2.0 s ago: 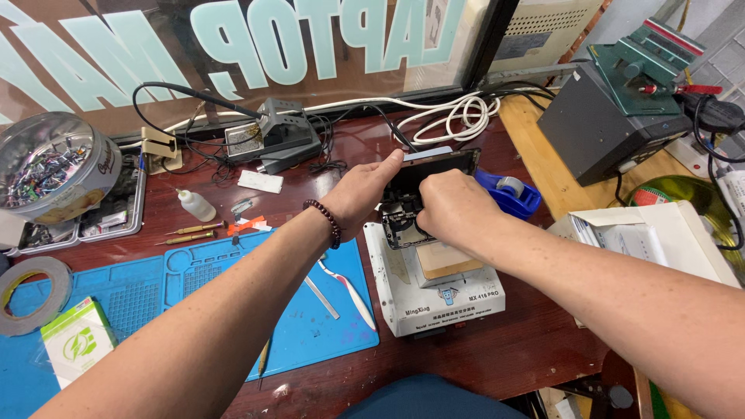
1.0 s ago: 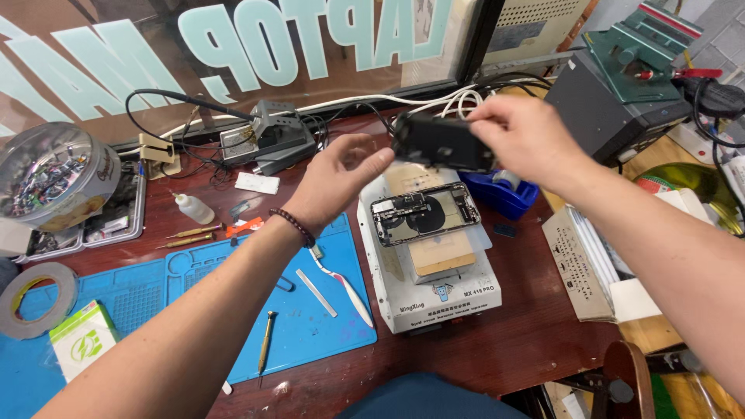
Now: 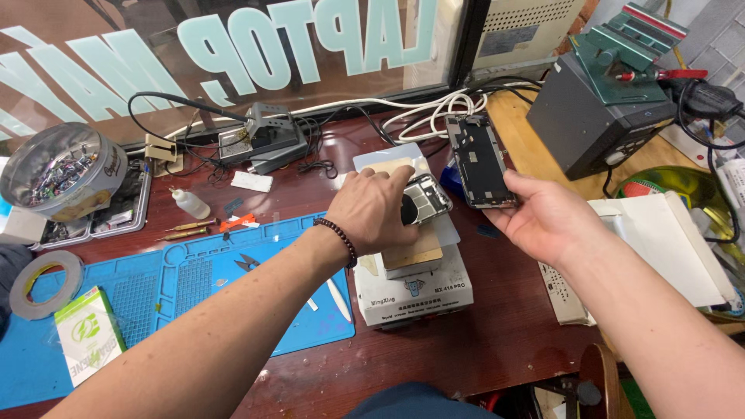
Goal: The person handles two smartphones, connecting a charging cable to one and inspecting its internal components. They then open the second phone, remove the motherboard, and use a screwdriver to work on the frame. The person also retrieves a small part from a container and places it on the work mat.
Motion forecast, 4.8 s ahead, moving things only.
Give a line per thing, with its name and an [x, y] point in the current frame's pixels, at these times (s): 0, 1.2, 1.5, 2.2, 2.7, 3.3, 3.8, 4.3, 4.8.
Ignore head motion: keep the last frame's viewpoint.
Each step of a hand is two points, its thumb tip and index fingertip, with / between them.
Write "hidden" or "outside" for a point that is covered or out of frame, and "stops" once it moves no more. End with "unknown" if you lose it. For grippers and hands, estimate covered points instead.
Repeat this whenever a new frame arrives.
phone display panel: [481, 161] [389, 151] [382, 148] [383, 162] [382, 159] [378, 159] [386, 158] [381, 156] [377, 154]
opened phone body: [417, 201] [146, 277] stops
left hand: [413, 227]/[405, 176] [255, 230]/[253, 223] [352, 171]/[367, 162] [359, 183]/[379, 168] [356, 192]/[377, 163] [355, 207]/[379, 169] [369, 211]/[388, 177] [365, 210]/[384, 179] [362, 208]/[381, 174]
right hand: [509, 171]/[494, 165] [421, 161]/[410, 161] [419, 162]/[408, 157] [428, 169]/[412, 170] [426, 167]/[414, 166] [395, 193]/[402, 166] [399, 200]/[408, 171] [404, 192]/[399, 176] [418, 173]/[400, 173]

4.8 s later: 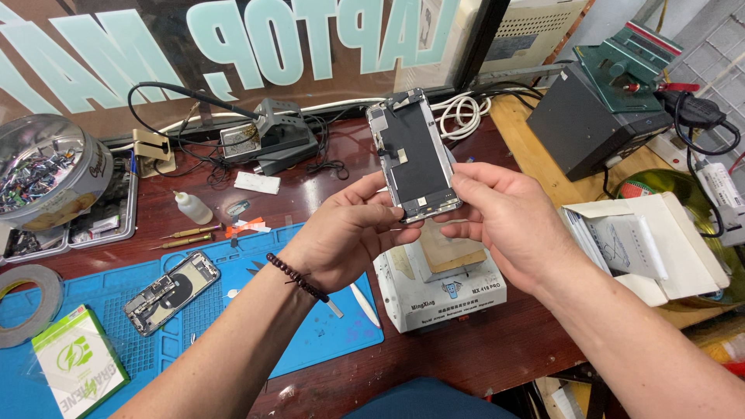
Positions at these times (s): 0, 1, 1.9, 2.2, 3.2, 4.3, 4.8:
phone display panel: [413, 156] [392, 170] [401, 172] [404, 182] [373, 155] [422, 152] [425, 158]
left hand: [398, 211]/[415, 176] [393, 173]/[404, 157] [415, 213]/[398, 150] [416, 213]/[405, 164] [339, 127]/[385, 137] [398, 167]/[400, 151] [406, 187]/[408, 149]
right hand: [458, 176]/[433, 175] [416, 183]/[409, 164] [430, 152]/[417, 144] [431, 143]/[420, 134] [410, 194]/[402, 173] [453, 165]/[445, 156] [455, 180]/[453, 175]

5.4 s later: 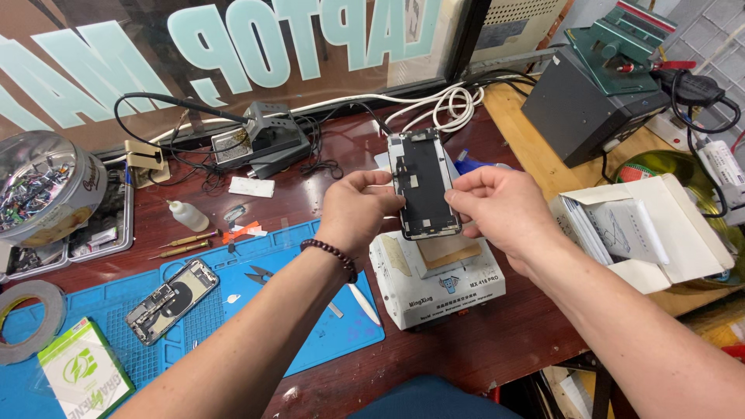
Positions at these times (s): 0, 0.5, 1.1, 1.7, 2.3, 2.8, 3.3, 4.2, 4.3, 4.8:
phone display panel: [423, 184] [431, 199] [423, 200] stops
left hand: [399, 201]/[392, 180] [410, 215]/[398, 200] [398, 214]/[376, 197] [402, 213]/[351, 170] [405, 213]/[357, 170] [407, 214]/[359, 171] [416, 210]/[363, 172] [416, 212]/[369, 185] [417, 216]/[376, 187] [401, 218]/[375, 209]
right hand: [449, 196]/[450, 194] [450, 209]/[454, 205] [444, 204]/[451, 202] [471, 239]/[460, 251] [470, 242]/[458, 251] [475, 235]/[457, 249] [480, 232]/[464, 243] [495, 221]/[495, 218] [493, 187]/[490, 188] [438, 194]/[441, 185]

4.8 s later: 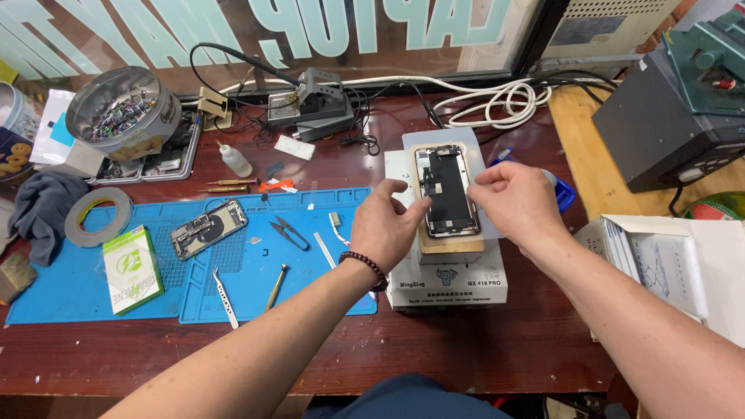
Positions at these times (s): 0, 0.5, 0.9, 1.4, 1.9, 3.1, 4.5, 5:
small clear film piece: hidden hidden hidden hidden [371, 191] [343, 205] [332, 203] [332, 203]
orange plastic strip: [275, 185] [275, 185] [275, 185] [275, 185] [275, 185] [275, 185] [334, 190] [334, 190]
white plastic strip: hidden hidden hidden hidden [288, 190] [288, 190] [301, 198] [298, 198]
left hand: [425, 206]/[403, 192] [312, 223]/[310, 226] [324, 212]/[312, 214] [351, 179]/[348, 182] [362, 194]/[356, 206] [295, 212]/[295, 212] [300, 210]/[310, 198] [299, 205]/[303, 203]
right hand: [470, 190]/[477, 182] [395, 208]/[394, 205] [404, 199]/[402, 198] [387, 164]/[391, 149] [377, 170]/[378, 185] [359, 211]/[361, 212] [350, 212]/[362, 203] [348, 212]/[352, 212]

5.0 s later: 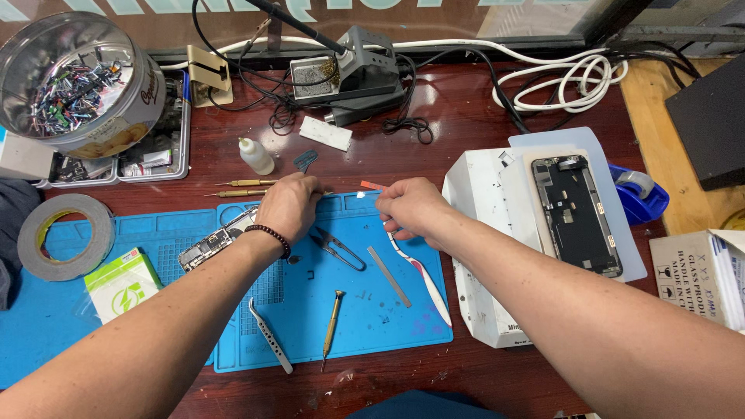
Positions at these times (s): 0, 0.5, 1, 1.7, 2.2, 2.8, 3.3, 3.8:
white plastic strip: [325, 192] [323, 181] [348, 186] [283, 247] [160, 188] hidden hidden hidden
left hand: [315, 194]/[319, 190] [314, 176]/[314, 170] [337, 179]/[332, 178] [277, 219]/[279, 229] [182, 165]/[190, 176] outside outside outside
right hand: [380, 204]/[380, 202] [381, 203]/[381, 203] [361, 193]/[362, 193] [283, 221]/[278, 223] [189, 164]/[185, 163] outside outside/[2, 38] [11, 53]/[20, 57]

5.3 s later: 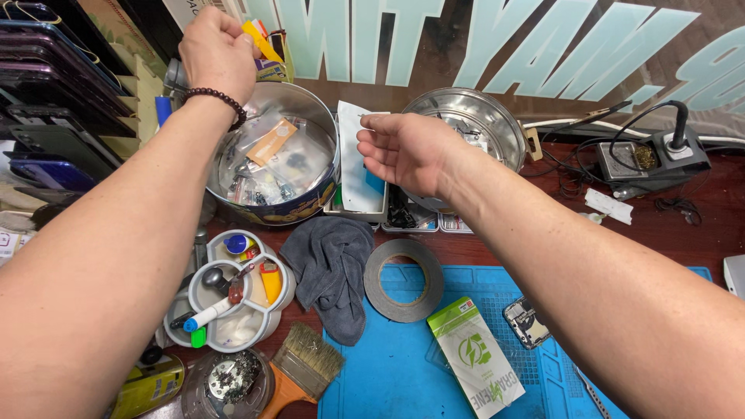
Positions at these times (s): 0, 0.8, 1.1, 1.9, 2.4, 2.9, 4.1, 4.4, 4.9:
orange plastic card: hidden [266, 43] [266, 43] [254, 38] [242, 31] hidden hidden hidden [275, 37]
left hand: [245, 35]/[239, 31] [241, 45]/[240, 38] [233, 48]/[247, 38] [231, 25]/[233, 19] [214, 20]/[214, 13] [284, 37]/[264, 44] [266, 49]/[267, 48] [239, 17]/[238, 19] [295, 72]/[287, 59]
right hand: [371, 121]/[361, 124] [352, 107]/[344, 112] [360, 115]/[351, 119] [368, 118]/[358, 123] [366, 118]/[357, 123] [360, 112]/[352, 118] [362, 124]/[355, 128] [371, 124]/[363, 128] [389, 111]/[382, 112]

